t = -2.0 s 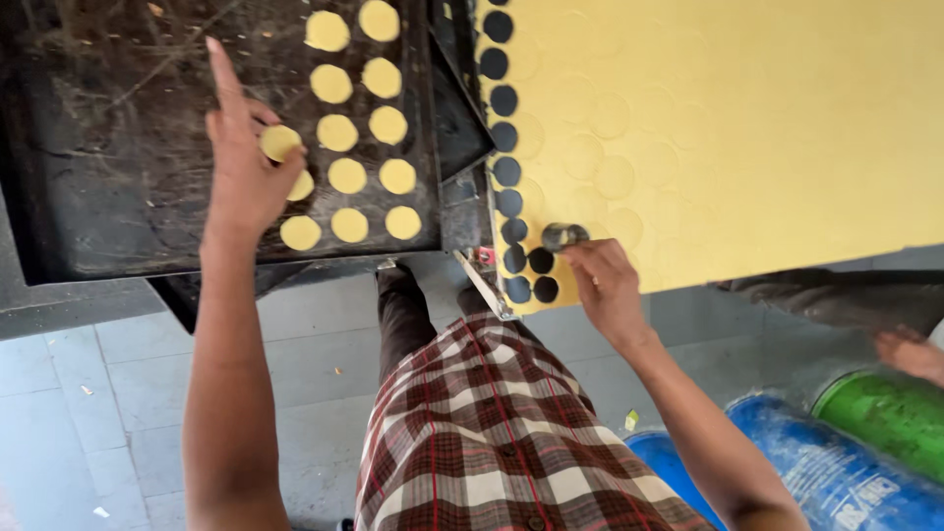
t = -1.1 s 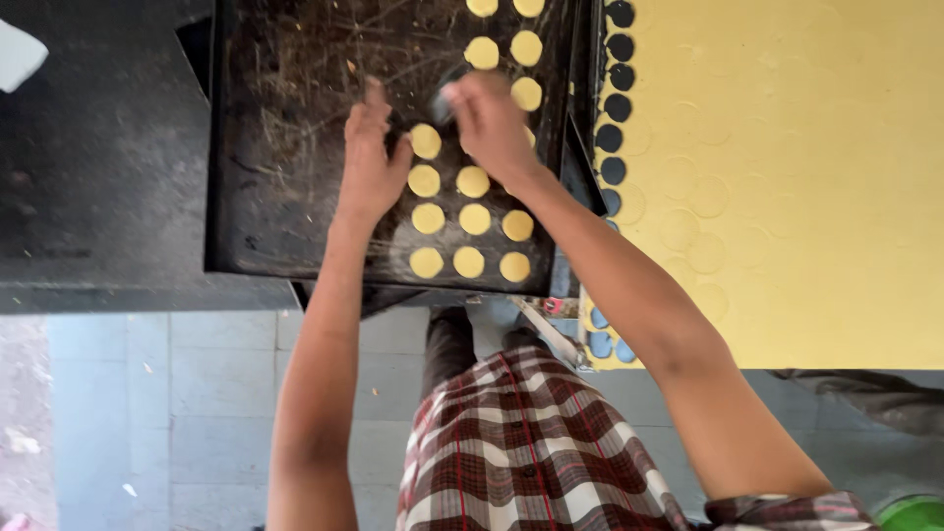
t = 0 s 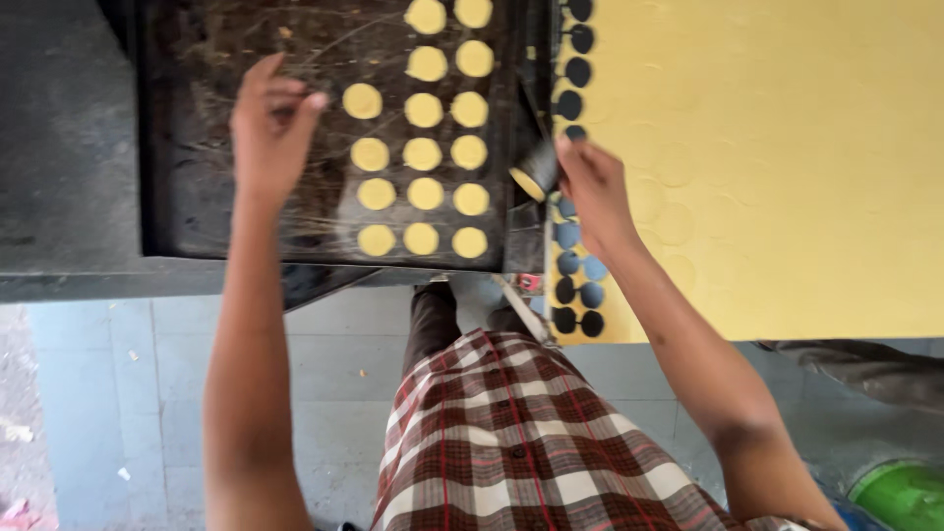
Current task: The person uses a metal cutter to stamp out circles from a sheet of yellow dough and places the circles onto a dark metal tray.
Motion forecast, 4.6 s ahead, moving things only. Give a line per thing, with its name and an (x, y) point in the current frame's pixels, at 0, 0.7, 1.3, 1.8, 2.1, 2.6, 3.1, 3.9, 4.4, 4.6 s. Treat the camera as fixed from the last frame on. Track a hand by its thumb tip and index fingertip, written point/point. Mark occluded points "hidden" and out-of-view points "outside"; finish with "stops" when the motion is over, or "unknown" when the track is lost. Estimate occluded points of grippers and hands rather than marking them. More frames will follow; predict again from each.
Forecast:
metal round cutter: (537, 170) (637, 216) (570, 164) (604, 183) (625, 195) (594, 158) (574, 148) (543, 131) (371, 137) (590, 104)
yellow dough circle: (527, 183) (370, 83) (327, 31) stops
yellow dough circle: hidden hidden (561, 175) (355, 22) (364, 32) outside stops
yellow dough circle: hidden hidden hidden hidden hidden (584, 171) outside stops
yellow dough circle: hidden hidden hidden hidden hidden hidden hidden (529, 139) (293, 230) (308, 229)
left hand: (321, 103)/(282, 55) (365, 90)/(349, 57) (339, 104)/(304, 53) (368, 40)/outside (374, 51)/(362, 16) (328, 46)/outside (347, 3)/outside (237, 181)/(148, 115) (304, 243)/(275, 186) (326, 234)/(312, 212)
right hand: (561, 142)/(559, 171) (650, 233)/(649, 227) (585, 134)/(581, 158) outside/(522, 16) (624, 211)/(624, 203) (602, 120)/(603, 151) outside (554, 113)/(550, 131) (399, 129)/(397, 133) (603, 112)/(597, 121)

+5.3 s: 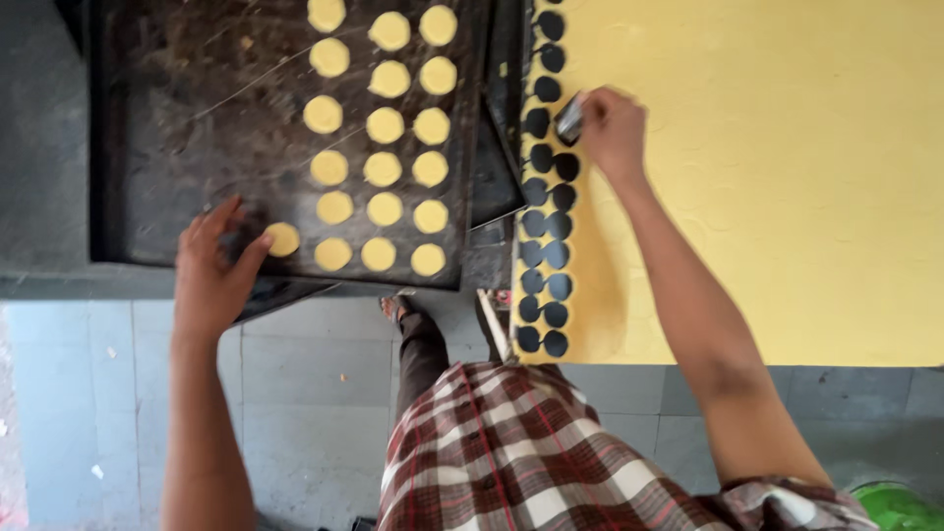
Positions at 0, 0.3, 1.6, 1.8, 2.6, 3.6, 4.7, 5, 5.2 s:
metal round cutter: (571, 119) (329, 159) (442, 57) (306, 105) (625, 68) (722, 156) (891, 265) (830, 176) (669, 167)
yellow dough circle: (280, 239) (280, 239) (301, 229) (231, 246) stops
yellow dough circle: hidden (341, 176) (229, 194) stops
yellow dough circle: hidden hidden (442, 81) (320, 132) (296, 153) (218, 144) stops
yellow dough circle: hidden hidden hidden hidden hidden (302, 112) hidden hidden (218, 101)
left hand: (273, 245)/(243, 203) (274, 222)/(247, 178) (318, 247)/(263, 166) (329, 215)/(268, 143) (295, 154)/(268, 115) (373, 119)/(356, 77) (578, 260)/(582, 214) (586, 228)/(589, 179) (572, 239)/(566, 184)
right hand: (576, 103)/(578, 113) (346, 153)/(359, 163) (461, 28)/(466, 60) (323, 75)/(336, 85) (628, 90)/(617, 78) (728, 160)/(716, 156) (882, 269)/(874, 265) (817, 188)/(817, 187) (671, 186)/(672, 176)

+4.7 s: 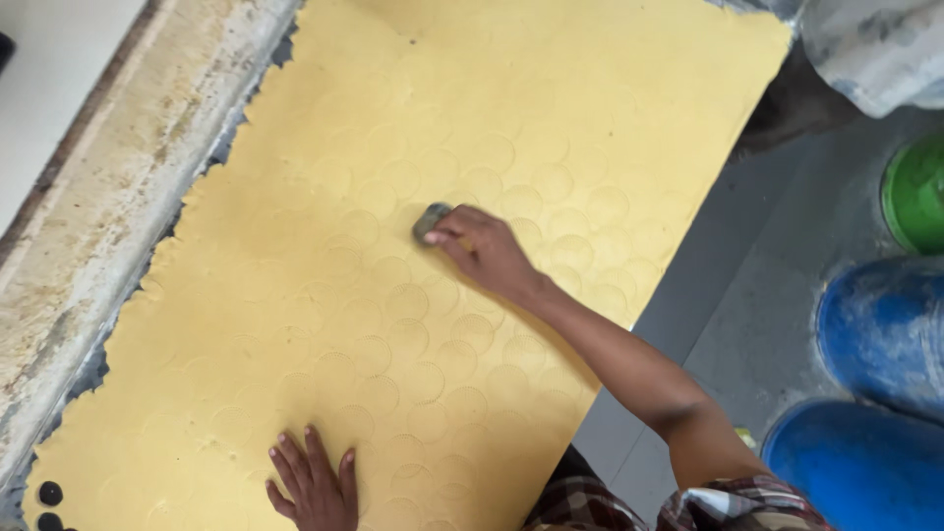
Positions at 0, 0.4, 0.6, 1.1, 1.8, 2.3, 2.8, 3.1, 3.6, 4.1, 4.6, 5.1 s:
metal round cutter: (431, 224) (291, 279) (200, 445) (73, 470) (84, 424) outside (59, 464) (98, 464) outside outside outside outside
left hand: (348, 447)/(304, 424) (317, 430)/(267, 411) (307, 469)/(246, 456) outside outside outside outside outside outside outside outside outside
right hand: (427, 240)/(429, 235) (298, 296)/(302, 289) (220, 450)/(216, 438) (110, 461)/(90, 469) (92, 416)/(89, 424) outside (54, 460)/(67, 454) (67, 464)/(93, 454) (14, 512)/outside (7, 445)/outside outside outside

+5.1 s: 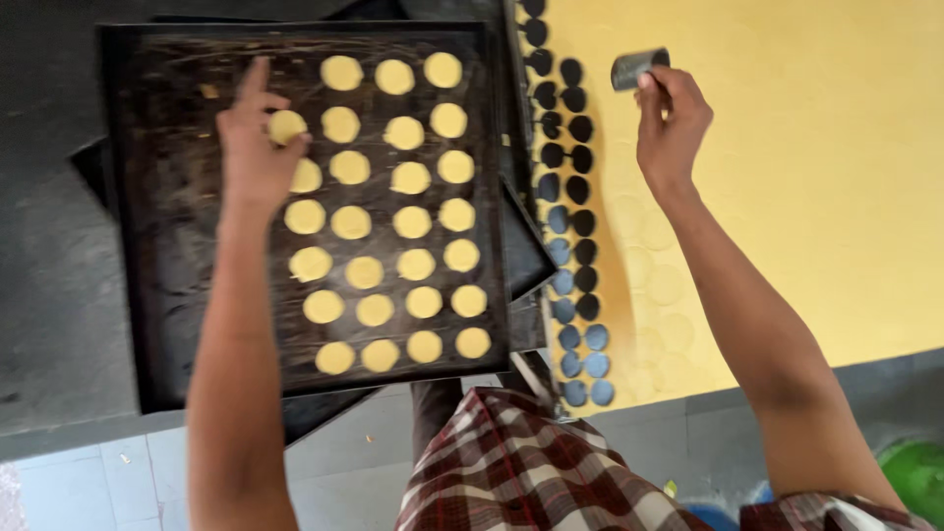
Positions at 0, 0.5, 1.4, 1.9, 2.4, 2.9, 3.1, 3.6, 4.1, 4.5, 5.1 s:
metal round cutter: (639, 69) (559, 21) (663, 9) (561, 4) (277, 312) outside outside outside (397, 193) (666, 335) (618, 321)
yellow dough circle: (286, 128) (297, 109) stops
yellow dough circle: hidden hidden (310, 56) (287, 55) stops
yellow dough circle: hidden hidden hidden hidden (286, 335) (295, 331) (304, 351) (313, 323) stops
yellow dough circle: hidden hidden hidden hidden hidden hidden hidden (508, 19) (311, 296) (294, 257) (299, 282)
left hand: (303, 147)/(264, 66) (274, 155)/(196, 94) (331, 74)/(286, 3) (247, 278)/(170, 242) (289, 350)/(214, 294) (309, 349)/(270, 290) (322, 370)/(250, 319) (303, 346)/(247, 311) (325, 302)/(229, 255) (310, 261)/(245, 193) (242, 291)/(195, 271)
right hand: (644, 71)/(644, 73) (573, 1)/(577, 9) (667, 19)/(665, 18) outside (281, 313)/(291, 305) (666, 17)/(663, 8) outside outside (412, 196)/(418, 204) (674, 352)/(676, 349) (635, 322)/(631, 319)

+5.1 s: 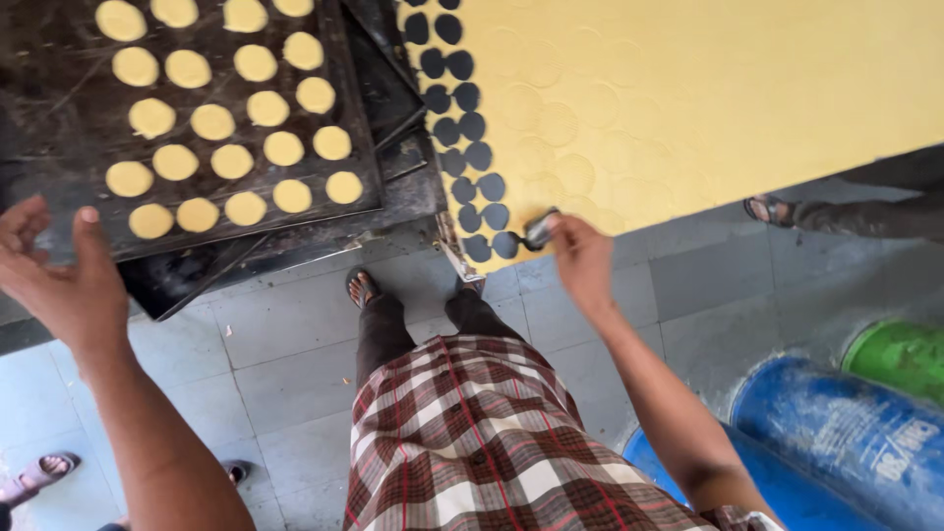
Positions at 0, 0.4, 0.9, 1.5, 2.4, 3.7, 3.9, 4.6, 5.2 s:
metal round cutter: (541, 229) (251, 143) (469, 163) (559, 228) (353, 68) outside outside (533, 177) (87, 28)
yellow dough circle: hidden (243, 166) (166, 182) (137, 190) stops
yellow dough circle: hidden hidden hidden hidden (144, 131) (114, 135) stops
yellow dough circle: hidden hidden hidden hidden hidden outside (63, 64) (88, 81) (88, 81)
left hand: (102, 235)/(25, 214) (88, 211)/outside (199, 192)/(138, 158) (123, 191)/(60, 156) (163, 144)/(124, 118) (2, 71)/outside (77, 71)/(28, 40) (77, 123)/outside outside
right hand: (558, 227)/(555, 225) (271, 129)/(284, 150) (484, 172)/(488, 173) (563, 247)/(556, 234) (372, 72)/(378, 86) outside/(35, 11) outside (536, 193)/(527, 182) outside/(160, 42)

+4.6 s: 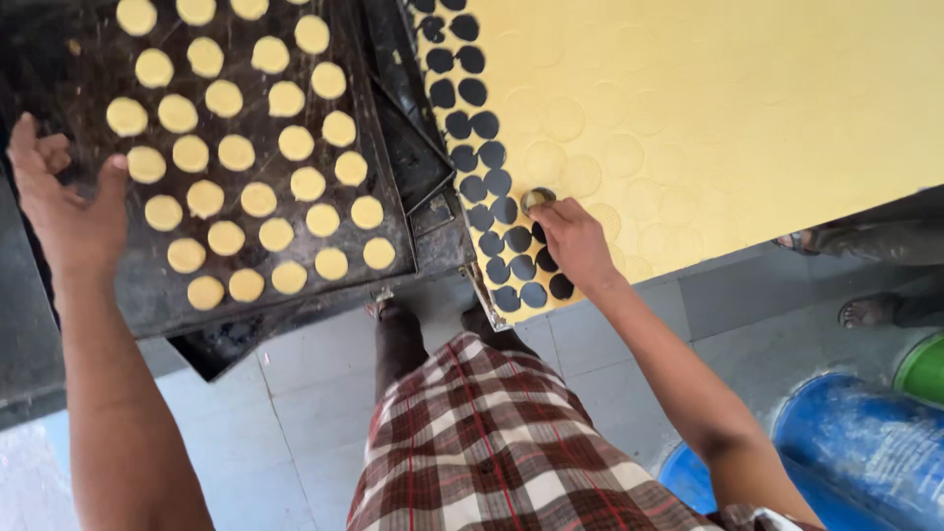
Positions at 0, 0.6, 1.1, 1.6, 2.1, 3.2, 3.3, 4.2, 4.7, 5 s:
metal round cutter: (538, 202) (133, 96) (453, 110) (545, 196) (308, 128) (423, 165) (434, 168) (562, 172) (510, 147) (245, 230)
yellow dough circle: hidden (120, 126) (122, 103) (89, 86) stops
yellow dough circle: hidden hidden hidden hidden (324, 233) (150, 132) (42, 32) (89, 43) hidden hidden
yellow dough circle: hidden hidden hidden hidden hidden hidden hidden hidden (500, 161) (244, 253)
left hand: (121, 176)/(33, 130) (44, 139)/(11, 120) (112, 115)/(85, 84) (103, 146)/outside (62, 119)/(7, 82) (169, 147)/(113, 127) (63, 44)/outside (166, 175)/(17, 122) (100, 320)/outside (83, 325)/(59, 302)
right hand: (542, 217)/(533, 207) (136, 67)/(194, 104) (479, 100)/(476, 122) (548, 219)/(541, 208) (319, 93)/(345, 128) (447, 140)/(444, 166) (459, 149)/(456, 176) (571, 193)/(567, 182) (520, 119)/(525, 128) (248, 202)/(259, 210)

